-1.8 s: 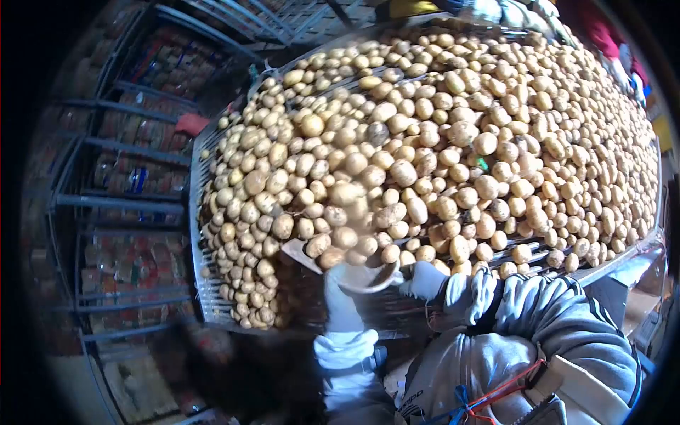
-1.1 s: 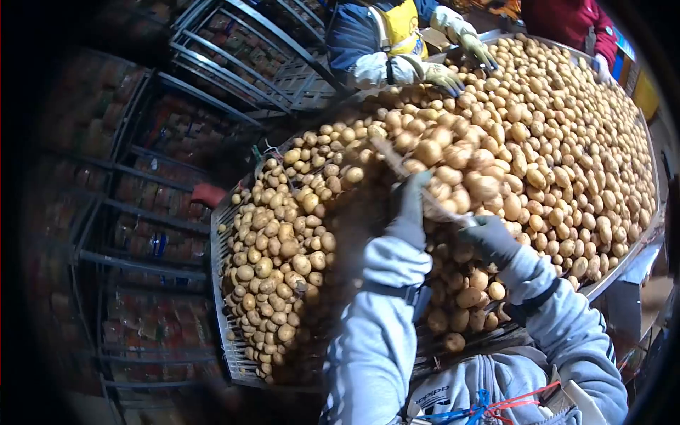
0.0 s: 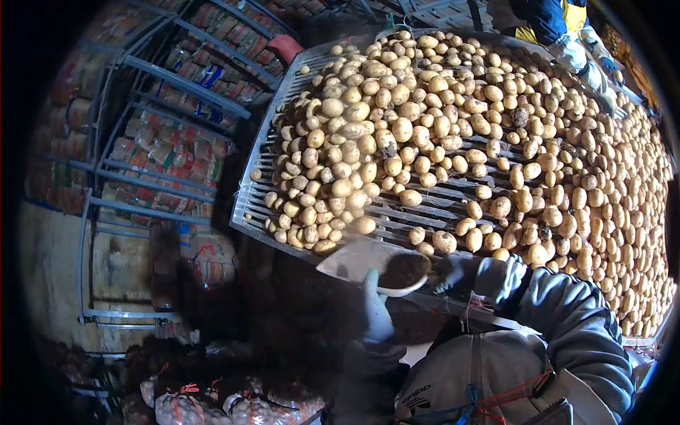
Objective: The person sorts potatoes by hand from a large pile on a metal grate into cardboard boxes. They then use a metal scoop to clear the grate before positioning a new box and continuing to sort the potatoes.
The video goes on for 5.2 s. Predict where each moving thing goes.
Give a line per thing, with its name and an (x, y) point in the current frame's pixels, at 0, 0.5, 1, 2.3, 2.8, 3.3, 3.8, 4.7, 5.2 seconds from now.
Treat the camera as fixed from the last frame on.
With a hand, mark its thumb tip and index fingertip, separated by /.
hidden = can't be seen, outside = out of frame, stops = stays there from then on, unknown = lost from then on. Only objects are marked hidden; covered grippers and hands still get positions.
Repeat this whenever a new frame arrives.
metal scoop: (374, 268) (360, 244) (368, 233) (484, 113) (596, 127) (386, 218) (512, 182) (409, 249) (409, 249)
left hand: (370, 276)/(366, 268) (364, 252)/(359, 242) (367, 230)/(362, 218) (496, 94)/(497, 92) (605, 145)/(581, 126) (427, 226)/(386, 206) (529, 204)/(511, 183) (437, 267)/(436, 263) (574, 245)/(570, 221)
right hand: (428, 289)/(424, 276) (413, 269)/(416, 259) (422, 249)/(423, 239) (510, 158)/(508, 160) (583, 199)/(582, 203) (426, 285)/(424, 281) (523, 262)/(519, 260) (628, 243)/(627, 227) (608, 244)/(609, 227)

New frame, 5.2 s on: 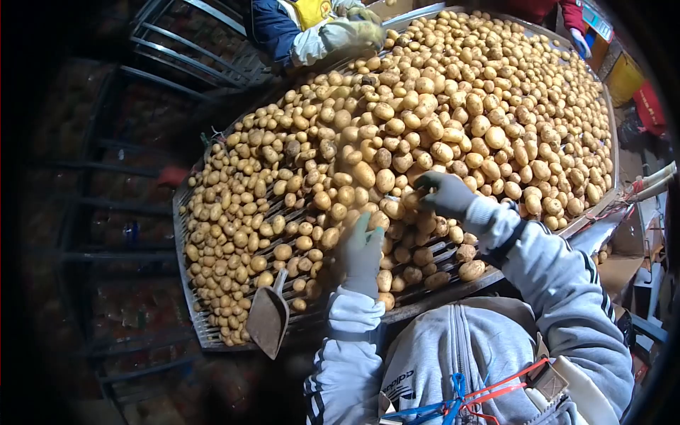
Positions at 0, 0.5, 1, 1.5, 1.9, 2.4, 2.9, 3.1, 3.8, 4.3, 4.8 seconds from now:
round yellow potato: hidden (388, 225) (395, 244) (481, 236) (576, 252) (572, 286) stops
oval brownish potato: (422, 256) (422, 256) (459, 253) (562, 278) (624, 289) (603, 350) hidden hidden hidden hidden hidden
left hand: (382, 232)/(370, 215) (387, 223)/(387, 211) (395, 233)/(409, 228) (525, 271)/(530, 243) (564, 251)/(558, 229) (445, 223)/(435, 196) (376, 228)/(369, 214) (327, 270)/(321, 261) (386, 247)/(388, 237) (361, 308)/(361, 303) (400, 296)/(391, 287)
right hand: (423, 199)/(417, 183) (447, 231)/(449, 222) (449, 249)/(441, 245) (520, 270)/(510, 255) (613, 266)/(597, 258) (604, 342)/(605, 339) (567, 227)/(557, 227) (492, 213)/(488, 200) (439, 247)/(441, 251) (433, 284)/(433, 279) (440, 266)/(441, 267)

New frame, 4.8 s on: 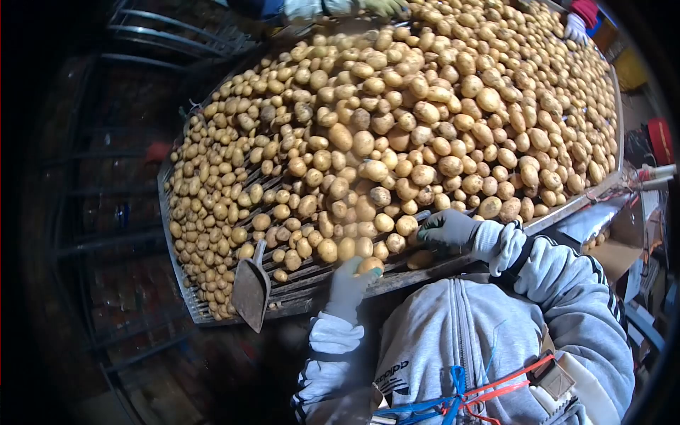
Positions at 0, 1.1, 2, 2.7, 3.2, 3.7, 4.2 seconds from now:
round yellow potato: (370, 267) (422, 257) (572, 231) hidden hidden hidden hidden
oblong brownish potato: (421, 259) (455, 243) (554, 260) hidden hidden hidden hidden
left hand: (379, 270)/(370, 259) (432, 262)/(420, 252) (585, 243)/(581, 217) (506, 192)/(501, 177) (543, 182)/(541, 171) (498, 167)/(499, 163) (521, 174)/(521, 154)
right hand: (422, 238)/(424, 239) (435, 225)/(430, 215) (571, 240)/(566, 229) (549, 182)/(553, 167) (601, 198)/(594, 195) (573, 179)/(575, 172) (600, 188)/(581, 186)

